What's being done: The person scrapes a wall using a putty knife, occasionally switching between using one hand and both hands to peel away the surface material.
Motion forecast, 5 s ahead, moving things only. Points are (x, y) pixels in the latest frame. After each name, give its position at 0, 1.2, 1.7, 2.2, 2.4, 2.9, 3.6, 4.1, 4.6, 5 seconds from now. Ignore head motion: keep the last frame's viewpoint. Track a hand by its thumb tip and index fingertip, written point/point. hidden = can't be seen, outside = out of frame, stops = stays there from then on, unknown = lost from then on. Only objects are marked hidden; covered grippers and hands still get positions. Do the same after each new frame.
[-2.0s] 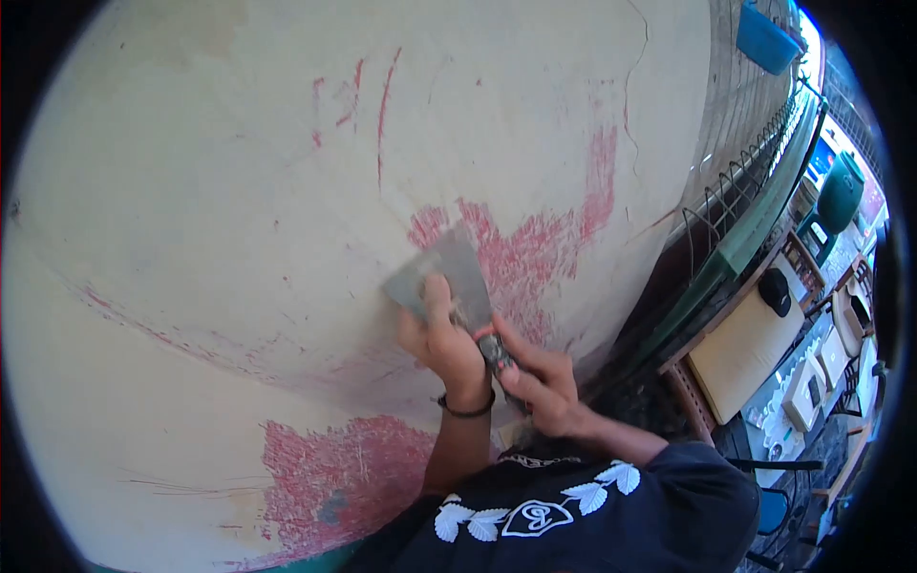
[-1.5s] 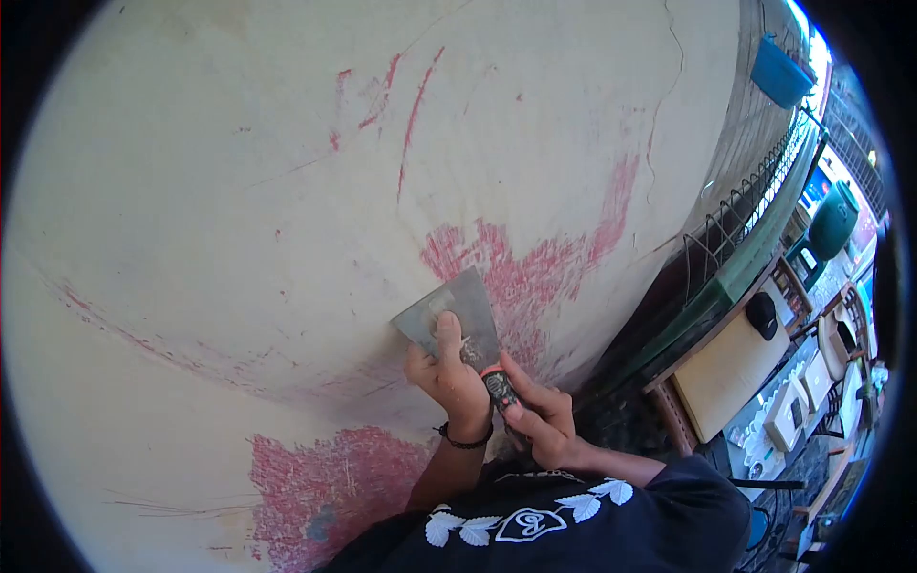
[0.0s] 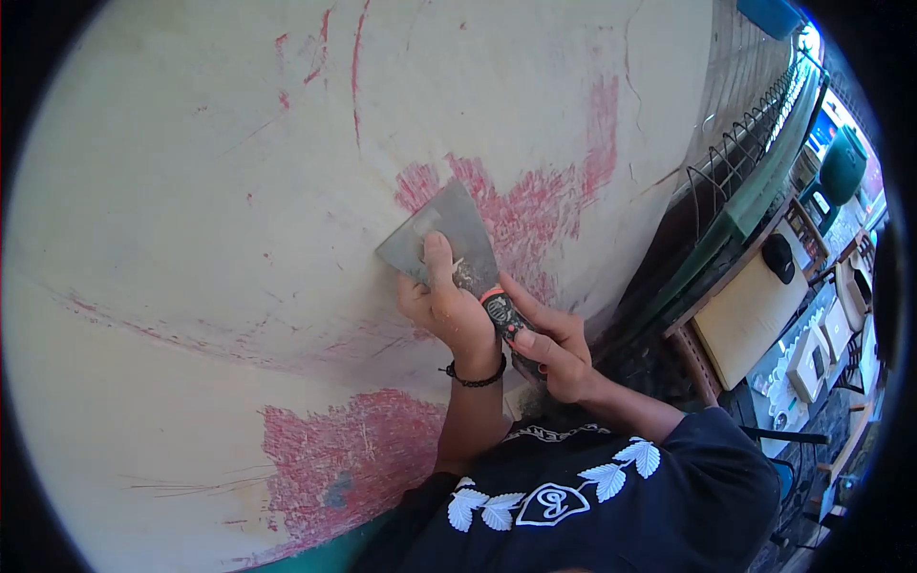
metal putty knife with black and orange handle: (476, 269) (476, 288) (480, 274) (480, 264) (484, 266) (492, 279) (501, 263) (513, 311) (605, 328) (653, 334)
left hand: (434, 245)/(442, 235) (426, 253)/(433, 242) (434, 243)/(440, 235) (439, 238)/(444, 235) (444, 248)/(447, 239) (450, 241)/(454, 236) (460, 235)/(469, 227) (486, 294)/(489, 289) (561, 349)/(581, 333) (619, 385)/(614, 391)
right hand: (521, 338)/(504, 286) (519, 344)/(502, 289) (525, 343)/(508, 290) (530, 336)/(511, 286) (533, 334)/(512, 274) (539, 338)/(519, 282) (552, 337)/(528, 289) (546, 356)/(539, 316) (629, 364)/(618, 352) (674, 360)/(664, 357)

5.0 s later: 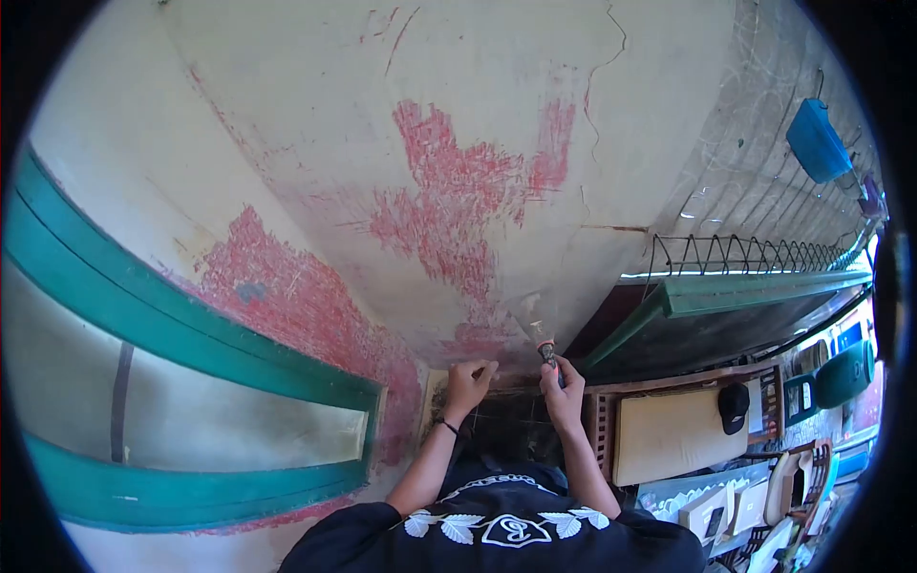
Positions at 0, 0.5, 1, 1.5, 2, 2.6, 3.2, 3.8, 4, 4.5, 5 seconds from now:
metal putty knife with black and orange handle: (540, 334) (477, 308) (410, 240) (400, 238) (401, 241) (400, 241) (401, 232) (399, 212) (400, 226) stops
left hand: (496, 365)/(491, 371) (464, 303)/(475, 293) (405, 215)/(418, 220) (397, 213)/(407, 219) (397, 212)/(408, 218) (397, 213)/(406, 215) (397, 201)/(408, 205) (392, 182)/(404, 185) (398, 195)/(407, 197) (396, 204)/(407, 208) (395, 205)/(404, 210)
right hand: (546, 365)/(542, 361) (490, 345)/(492, 332) (415, 282)/(426, 249) (397, 286)/(415, 249) (395, 285)/(417, 251) (395, 282)/(415, 253) (403, 276)/(415, 246) (401, 260)/(415, 231) (403, 271)/(416, 238) (397, 277)/(411, 244) (394, 278)/(409, 244)

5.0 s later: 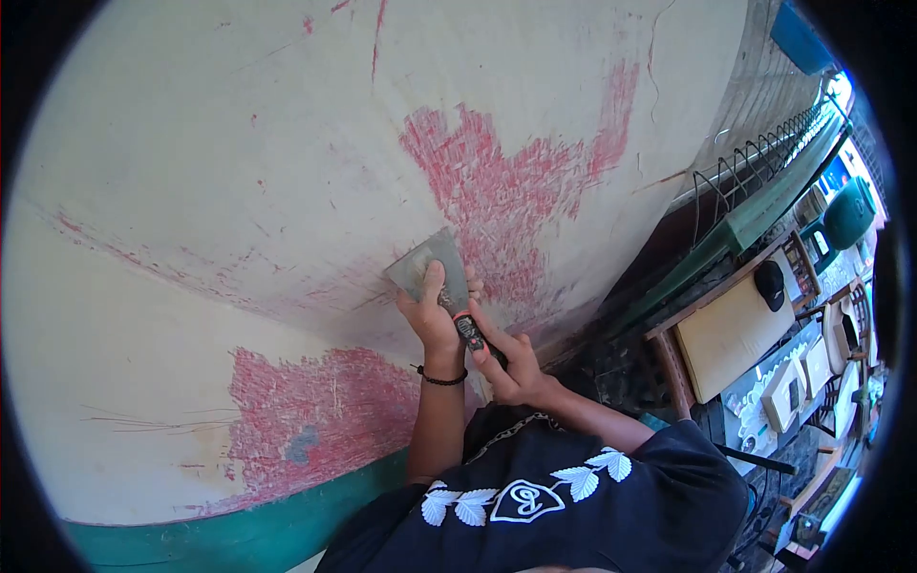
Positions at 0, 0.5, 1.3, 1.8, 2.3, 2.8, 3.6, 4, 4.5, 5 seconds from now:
metal putty knife with black and orange handle: (453, 295) (451, 279) (458, 277) (454, 284) (446, 281) (437, 273) (433, 251) (441, 275) (435, 267) (427, 247)
left hand: (431, 262)/(442, 261) (433, 247)/(444, 245) (434, 240)/(445, 237) (434, 248)/(444, 245) (425, 244)/(435, 239) (410, 234)/(423, 232) (411, 217)/(420, 210) (418, 234)/(431, 230) (407, 220)/(419, 215) (403, 214)/(414, 211)
right hand: (478, 356)/(476, 305) (482, 341)/(476, 293) (490, 335)/(483, 287) (482, 335)/(479, 282) (477, 336)/(470, 282) (468, 333)/(463, 276) (470, 325)/(464, 264) (473, 345)/(470, 283) (471, 331)/(469, 269) (467, 323)/(461, 261)

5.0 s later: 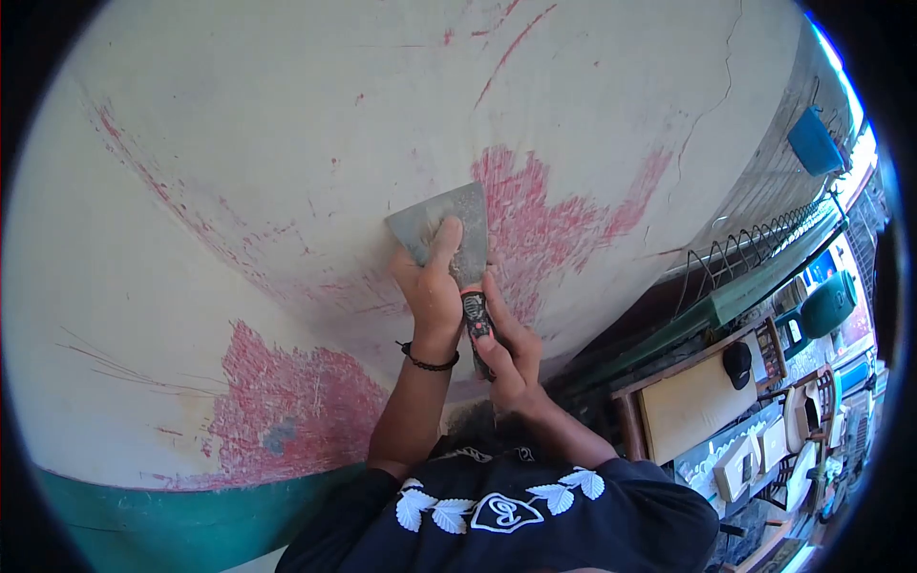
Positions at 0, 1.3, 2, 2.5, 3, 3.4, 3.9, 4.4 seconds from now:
metal putty knife with black and orange handle: (464, 268) (464, 274) (466, 256) (460, 272) (467, 273) (480, 317) (583, 318) (636, 299)
left hand: (452, 233)/(459, 233) (449, 225)/(456, 223) (445, 204)/(455, 209) (434, 219)/(451, 226) (441, 221)/(453, 223) (458, 294)/(476, 297) (547, 347)/(561, 350) (568, 366)/(568, 364)
right hand: (485, 344)/(488, 287) (491, 337)/(490, 276) (499, 347)/(499, 273) (490, 355)/(496, 282) (498, 339)/(498, 278) (508, 362)/(510, 320) (612, 338)/(607, 316) (661, 322)/(653, 309)

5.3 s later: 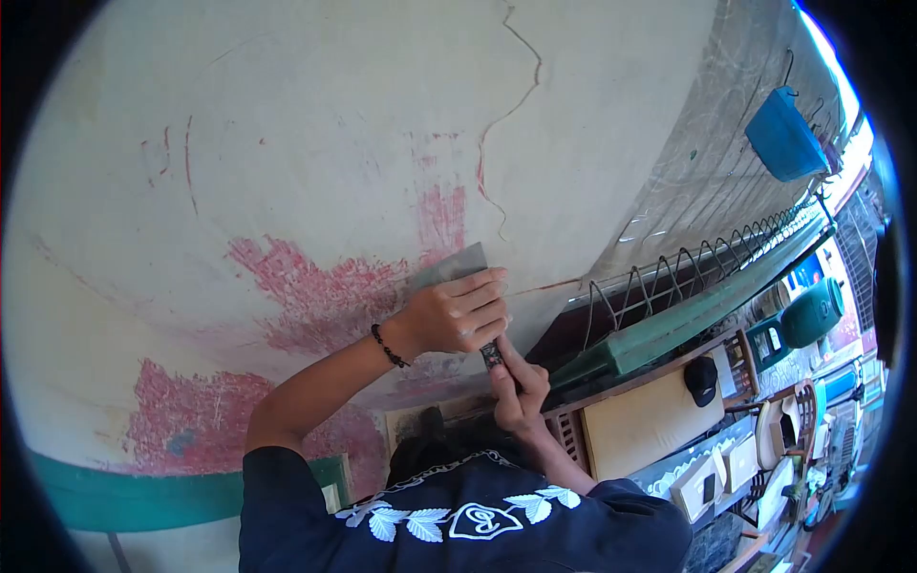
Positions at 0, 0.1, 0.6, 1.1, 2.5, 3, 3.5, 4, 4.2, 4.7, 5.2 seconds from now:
metal putty knife with black and orange handle: (474, 315) (475, 305) (474, 314) (441, 343) (394, 334) (402, 313) (408, 328) (412, 335) stops
left hand: (493, 318)/(488, 316) (487, 308)/(487, 301) (477, 316)/(488, 306) (460, 335)/(464, 329) (400, 342)/(407, 327) (418, 327)/(426, 307) (427, 343)/(438, 321) stops
right hand: (501, 365)/(504, 330) (500, 359)/(502, 324) (497, 368)/(498, 330) (454, 394)/(460, 356) (400, 392)/(417, 353) (418, 376)/(428, 332) (421, 395)/(431, 351) outside outside outside outside

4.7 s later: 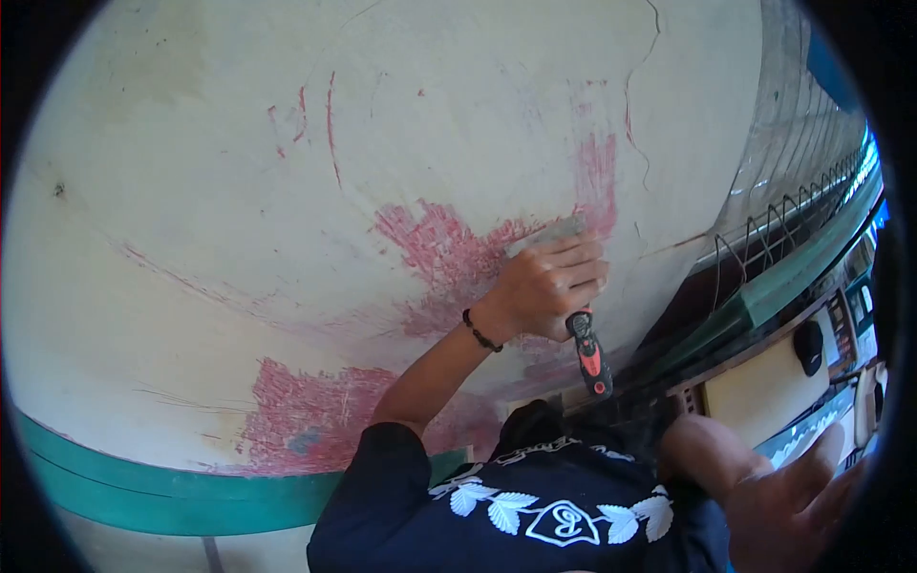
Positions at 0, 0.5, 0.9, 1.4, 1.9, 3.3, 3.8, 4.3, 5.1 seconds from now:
metal putty knife with black and orange handle: (570, 298) (570, 299) (570, 299) (574, 303) (570, 285) (557, 285) (561, 261) (565, 256) (561, 274)
left hand: (583, 303)/(597, 283) (585, 303)/(598, 285) (575, 309)/(587, 292) (583, 305)/(590, 290) (585, 284)/(581, 273) (577, 289)/(579, 266) (588, 269)/(591, 246) (589, 272)/(593, 241) (582, 282)/(581, 262)

